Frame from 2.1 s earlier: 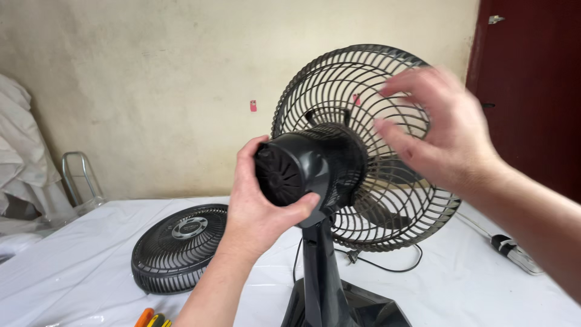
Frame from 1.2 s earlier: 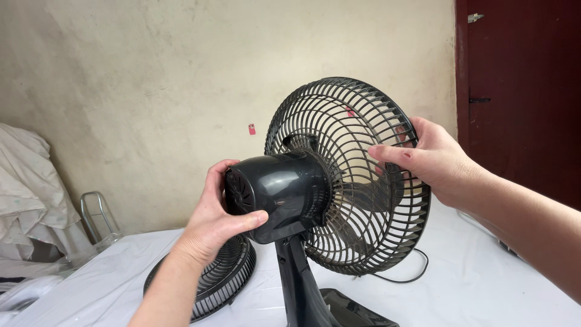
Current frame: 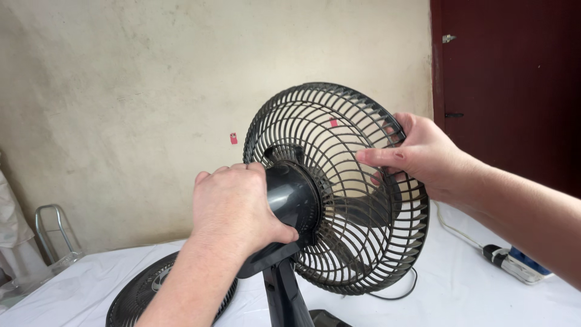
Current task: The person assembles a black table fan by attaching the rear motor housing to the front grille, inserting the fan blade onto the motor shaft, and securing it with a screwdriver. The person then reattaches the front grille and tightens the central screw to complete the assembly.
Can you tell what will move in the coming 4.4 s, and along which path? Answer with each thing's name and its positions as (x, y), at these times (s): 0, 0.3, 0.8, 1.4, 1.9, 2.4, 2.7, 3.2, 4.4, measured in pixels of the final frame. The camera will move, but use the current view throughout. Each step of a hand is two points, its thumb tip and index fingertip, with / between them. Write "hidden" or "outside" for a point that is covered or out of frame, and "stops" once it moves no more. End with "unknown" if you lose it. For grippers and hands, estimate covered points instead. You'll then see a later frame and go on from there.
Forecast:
black table fan: (307, 204) (299, 205) (300, 209) (306, 212) (310, 212) (305, 200) (286, 208) (315, 201) (323, 199)
gray fan blade: (350, 213) (337, 220) (335, 216) (341, 217) (349, 223) (347, 200) (239, 220) (265, 215) (279, 222)
left hand: (288, 243)/(256, 195) (291, 239)/(254, 189) (280, 234)/(259, 214) (280, 232)/(259, 212) (261, 222)/(257, 206) (266, 236)/(280, 237) (296, 265)/(283, 229) (408, 300)/(331, 221) (256, 233)/(224, 207)
right hand: (355, 153)/(364, 139) (331, 150)/(369, 110) (271, 139)/(314, 121) (279, 135)/(312, 111) (282, 113)/(298, 81) (267, 275)/(288, 250) (307, 259)/(301, 241) (349, 237)/(335, 218) (351, 243)/(347, 230)

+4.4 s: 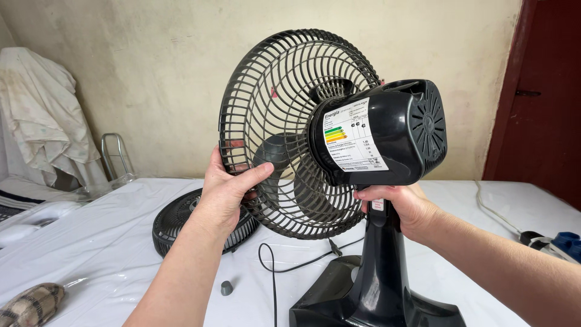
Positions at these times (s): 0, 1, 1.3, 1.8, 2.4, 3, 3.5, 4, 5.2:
black table fan: (340, 150) (356, 155) (352, 158) (343, 153) (342, 155) (337, 153) (344, 137) (358, 118) (355, 127)
gray fan blade: (295, 163) (304, 128) (300, 141) (294, 161) (293, 163) (296, 159) (298, 128) hidden hidden
left hand: (271, 166)/(247, 140) (353, 191)/(302, 133) (346, 146)/(294, 112) (286, 144)/(270, 111) (274, 157)/(259, 121) (279, 133)/(263, 113) (298, 67)/(277, 63) (333, 150)/(305, 130) (308, 136)/(309, 111)
right hand: (362, 198)/(361, 187) (363, 184)/(377, 161) (365, 191)/(390, 175) (369, 199)/(370, 178) (371, 202)/(372, 185) (358, 193)/(371, 170) (357, 168)/(374, 154) (364, 125)/(370, 122) (363, 133)/(367, 135)

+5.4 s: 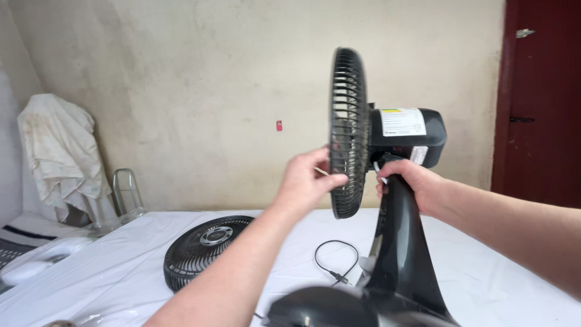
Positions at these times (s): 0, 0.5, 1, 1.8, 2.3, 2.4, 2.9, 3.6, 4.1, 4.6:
black table fan: (377, 163) (386, 161) (372, 165) (380, 181) (374, 192) (372, 193) stops
gray fan blade: hidden (346, 134) (337, 147) (348, 178) (343, 192) (342, 193) (358, 197) (371, 200) (361, 199) (356, 188)
left hand: (345, 180)/(345, 153) (363, 225)/(369, 175) (349, 264)/(396, 219) (385, 282)/(432, 242) (357, 244)/(341, 235) (346, 231)/(313, 222) (321, 206)/(291, 194) (343, 218)/(323, 203) (355, 222)/(339, 206) (361, 206)/(335, 200)
right hand: (379, 175)/(381, 176) (383, 181)/(384, 177) (394, 188)/(383, 187) (494, 125)/(438, 139) (458, 186)/(463, 139) (447, 204)/(459, 148) (482, 182)/(494, 125) (410, 203)/(413, 178) (361, 208)/(388, 191) (357, 199)/(385, 186)

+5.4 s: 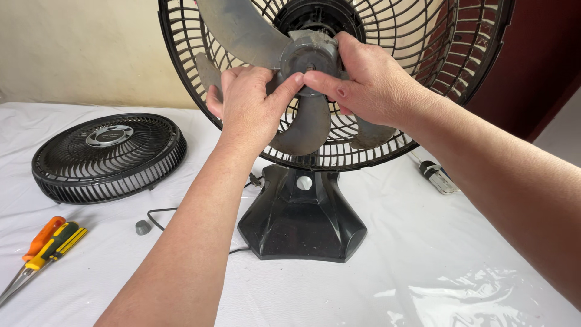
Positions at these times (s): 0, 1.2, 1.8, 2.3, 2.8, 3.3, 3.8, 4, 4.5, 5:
black table fan: (318, 68) (330, 62) (333, 55) (339, 65) (335, 72) stops
gray fan blade: (310, 65) (341, 42) (326, 71) (325, 92) (328, 93) (325, 95) (328, 99) (332, 100) (355, 100) (355, 100)
left hand: (306, 82)/(282, 91) (267, 74)/(206, 27) (297, 65)/(242, 25) (287, 88)/(283, 68) (254, 13)/(280, 48) (255, 5)/(279, 45) (264, 3)/(284, 50) (263, 26)/(282, 60) (191, 176)/(195, 185) (123, 266)/(110, 264)
right hand: (309, 78)/(338, 75) (339, 42)/(327, 60) (332, 63)/(336, 54) (319, 98)/(327, 63) (318, 96)/(326, 68) (316, 94)/(324, 66) (320, 97)/(332, 75) (323, 100)/(334, 74) (263, 172)/(251, 150) (136, 255)/(124, 240)

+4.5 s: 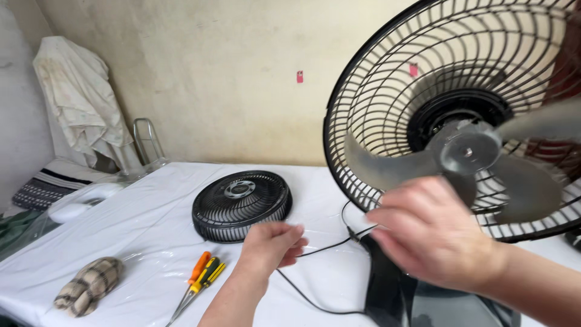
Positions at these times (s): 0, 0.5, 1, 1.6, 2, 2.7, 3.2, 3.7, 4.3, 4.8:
gray fan blade: (468, 150) (468, 150) (468, 150) (468, 150) (468, 150) (468, 150) (411, 142) (398, 134) (405, 141) (403, 143)
yellow and dark green screwdriver: (198, 285) (198, 285) (189, 268) (199, 245) (225, 214) (535, 167) outside (578, 98) (513, 116) outside
left hand: (300, 229)/(300, 236) (233, 303)/(222, 300) (193, 301)/(187, 284) (212, 267)/(217, 267) (234, 236)/(243, 239) (412, 170)/(371, 148) (501, 151)/(423, 115) (465, 142)/(426, 112) (435, 159)/(406, 126) (421, 163)/(405, 132)
right hand: (380, 237)/(373, 218) (256, 298)/(245, 281) (223, 292)/(218, 279) (212, 258)/(218, 258) (239, 209)/(242, 207) (503, 182)/(478, 146) outside (562, 114)/(551, 83) (491, 134)/(491, 113) (569, 96)/(554, 77)

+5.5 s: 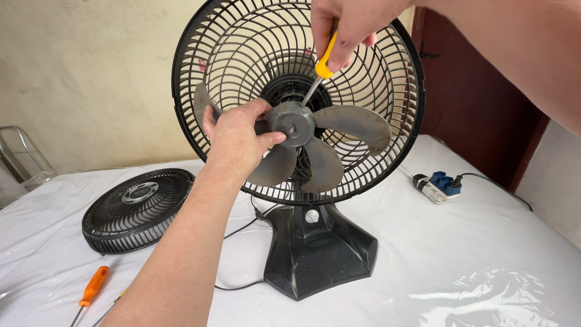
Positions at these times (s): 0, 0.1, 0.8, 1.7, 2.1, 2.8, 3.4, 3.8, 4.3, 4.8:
gray fan blade: (292, 126) (291, 128) (293, 129) (295, 129) (292, 128) (293, 128) (296, 128) (304, 125) (302, 121) (302, 129)
yellow and dark green screwdriver: (325, 67) (320, 79) (322, 101) (339, 64) (341, 77) (300, 97) (311, 82) (313, 69) (282, 88) (289, 104)
left hand: (282, 141)/(272, 117) (282, 140)/(271, 118) (286, 147)/(272, 117) (286, 152)/(277, 119) (285, 150)/(276, 119) (283, 149)/(273, 114) (253, 127)/(215, 85) (225, 118)/(168, 90) (241, 135)/(204, 115) (227, 80)/(202, 55)
right hand: (327, 72)/(328, 64) (326, 79)/(327, 69) (331, 118)/(347, 105) (354, 72)/(354, 68) (346, 87)/(347, 79) (312, 108)/(328, 95) (323, 83)/(319, 74) (318, 69)/(316, 59) (286, 88)/(282, 81) (296, 103)/(297, 93)

